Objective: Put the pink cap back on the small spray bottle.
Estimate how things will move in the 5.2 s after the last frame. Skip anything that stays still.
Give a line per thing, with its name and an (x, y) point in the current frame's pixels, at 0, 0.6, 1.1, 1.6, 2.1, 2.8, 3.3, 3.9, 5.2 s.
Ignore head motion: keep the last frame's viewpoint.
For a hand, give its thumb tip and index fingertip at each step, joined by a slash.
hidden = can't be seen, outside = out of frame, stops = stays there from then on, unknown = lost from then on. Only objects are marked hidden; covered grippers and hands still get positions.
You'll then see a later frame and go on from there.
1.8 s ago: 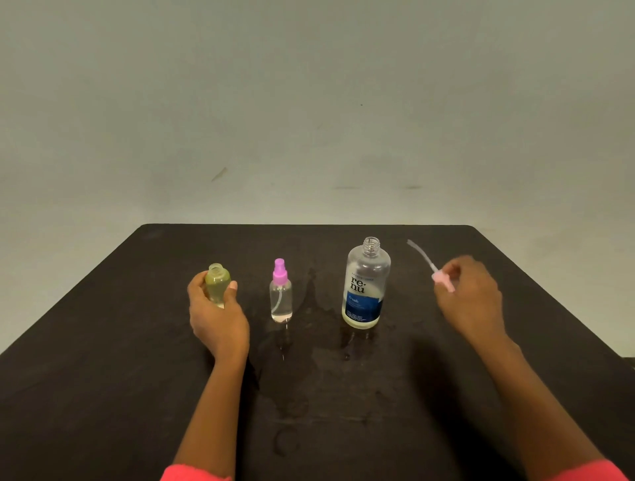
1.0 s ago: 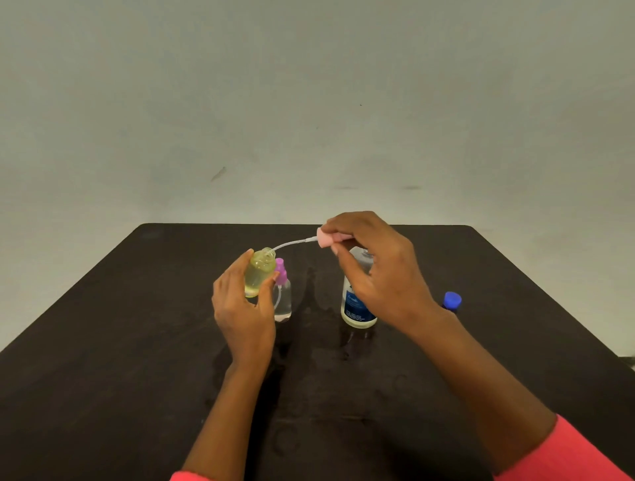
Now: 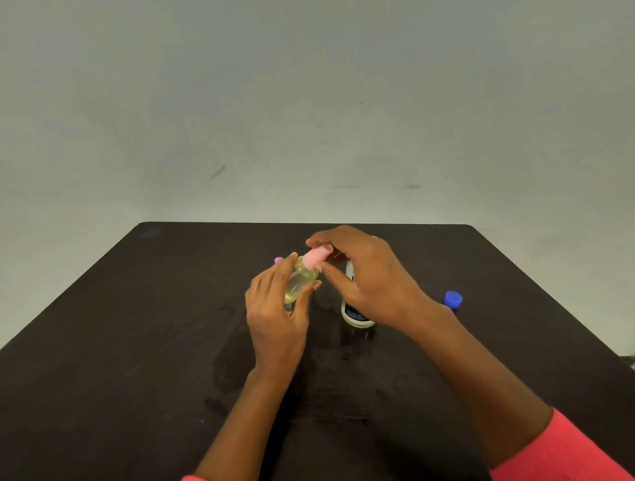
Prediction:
pink spray cap with tube: (316, 256) (336, 263) (338, 267) (340, 270) (343, 269) (339, 271) (341, 271) (264, 241) (240, 272)
small yellow spray bottle: (299, 281) (314, 289) (316, 289) (317, 291) (318, 291) (318, 292) (320, 294) (264, 278) (246, 301)
left hand: (313, 285)/(295, 256) (327, 291)/(309, 266) (327, 293)/(312, 266) (328, 295)/(315, 267) (328, 294)/(316, 267) (331, 294)/(317, 267) (335, 295)/(322, 268) (282, 268)/(253, 253) (254, 289)/(216, 260)
right hand: (317, 263)/(307, 240) (317, 258)/(342, 264) (326, 270)/(327, 263) (337, 278)/(326, 262) (325, 266)/(345, 270) (332, 275)/(326, 263) (330, 283)/(326, 266) (348, 234)/(352, 216) (441, 310)/(441, 298)

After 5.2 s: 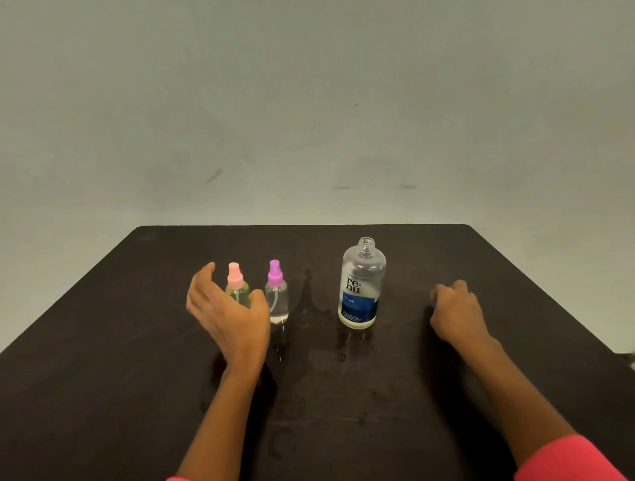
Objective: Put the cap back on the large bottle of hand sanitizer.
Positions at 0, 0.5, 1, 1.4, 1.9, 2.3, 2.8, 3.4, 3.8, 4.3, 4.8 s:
blue bottle cap: hidden (413, 229) (373, 232) (369, 238) stops
left hand: (250, 292)/(212, 264) (376, 272)/(338, 228) (382, 275)/(354, 243) (375, 277)/(354, 245) (373, 279)/(353, 244) (372, 280)/(355, 248) (372, 280)/(354, 248) stops
right hand: (438, 310)/(437, 298) (406, 228)/(403, 215) (370, 235)/(373, 223) (359, 243)/(370, 231) (362, 240)/(356, 220) (348, 237)/(371, 217) (349, 236)/(374, 226) (354, 241)/(378, 216) (351, 242)/(370, 228) (355, 244)/(361, 228) (358, 243)/(360, 227)

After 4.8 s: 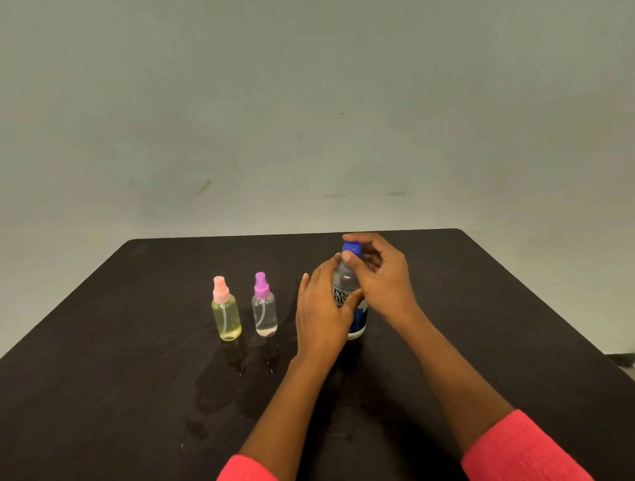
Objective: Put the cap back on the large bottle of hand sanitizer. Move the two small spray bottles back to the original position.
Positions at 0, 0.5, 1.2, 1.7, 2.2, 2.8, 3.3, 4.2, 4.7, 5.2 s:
pink spray cap with tube: (220, 290) (220, 290) (220, 290) (220, 290) (220, 290) (220, 290) (220, 290) (222, 290) (230, 297) (247, 319)
small yellow spray bottle: (226, 319) (226, 319) (226, 319) (226, 319) (226, 319) (226, 319) (226, 319) (224, 317) (232, 331) (249, 350)
small clear spray bottle with purple cap: (264, 312) (264, 312) (264, 312) (264, 312) (264, 312) (264, 312) (264, 312) (262, 311) (279, 322) (285, 340)
large clear Renu bottle: (348, 295) (349, 295) (350, 295) (357, 303) (366, 310) (391, 316) (381, 320) stops
blue bottle cap: (352, 250) (352, 251) (354, 250) (361, 255) (371, 262) (399, 265) (387, 270) stops
left hand: (358, 289)/(336, 254) (364, 286)/(337, 253) (363, 286)/(338, 254) (377, 291)/(348, 259) (387, 300)/(358, 269) (415, 308)/(382, 282) (414, 324)/(363, 257) (238, 311)/(228, 299) (247, 322)/(234, 304) (269, 356)/(248, 321)
right hand: (343, 253)/(345, 238) (348, 258)/(340, 238) (339, 258)/(348, 239) (357, 261)/(356, 243) (368, 269)/(364, 247) (388, 276)/(391, 252) (394, 255)/(429, 235) (249, 319)/(259, 297) (260, 326)/(274, 307) (266, 356)/(279, 328)

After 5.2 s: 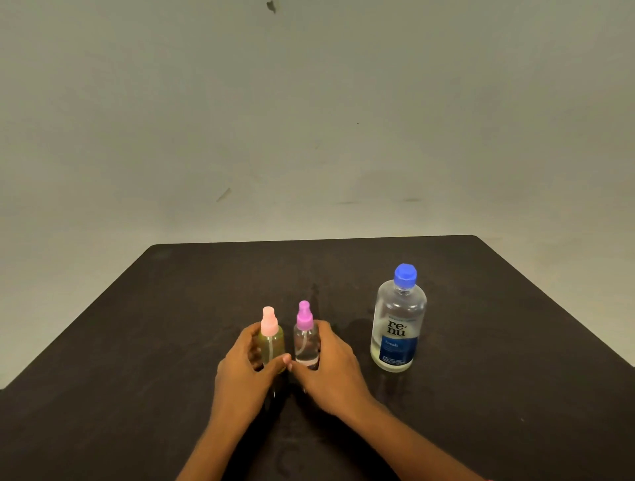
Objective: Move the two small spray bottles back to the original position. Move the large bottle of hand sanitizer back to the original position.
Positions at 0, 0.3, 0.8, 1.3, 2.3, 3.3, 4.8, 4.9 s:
pink spray cap with tube: (269, 321) (272, 310) (275, 280) (278, 235) (278, 213) stops
small yellow spray bottle: (272, 351) (275, 338) (278, 309) (278, 259) (280, 232) stops
small clear spray bottle with purple cap: (306, 342) (301, 331) (303, 299) (301, 252) (294, 228) stops
left hand: (289, 357)/(269, 323) (289, 352)/(272, 333) (288, 318)/(278, 299) (283, 265)/(274, 247) (281, 236)/(278, 228) (284, 275)/(267, 266) (420, 344)/(389, 287) (422, 347)/(391, 291)
right hand: (287, 357)/(299, 330) (288, 347)/(297, 324) (294, 310)/(300, 289) (295, 260)/(305, 244) (294, 240)/(297, 233) (295, 273)/(313, 263) (415, 263)/(421, 249) (407, 276)/(418, 252)

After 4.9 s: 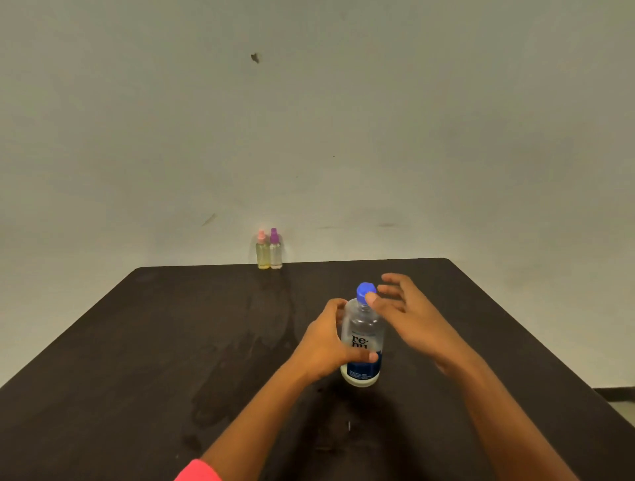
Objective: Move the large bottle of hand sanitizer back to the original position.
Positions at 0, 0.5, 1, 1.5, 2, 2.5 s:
large clear Renu bottle: (363, 340) (364, 340) (354, 337) (322, 285) (311, 260) (310, 248)
blue bottle cap: (366, 293) (367, 292) (356, 287) (325, 250) (312, 231) (311, 222)
left hand: (380, 360)/(357, 309) (365, 368)/(356, 325) (354, 363)/(347, 321) (320, 298)/(311, 273) (306, 270)/(301, 254) (305, 259)/(299, 242)
right hand: (366, 294)/(380, 272) (361, 371)/(364, 322) (351, 364)/(355, 322) (313, 298)/(325, 274) (307, 268)/(317, 254) (307, 254)/(315, 241)

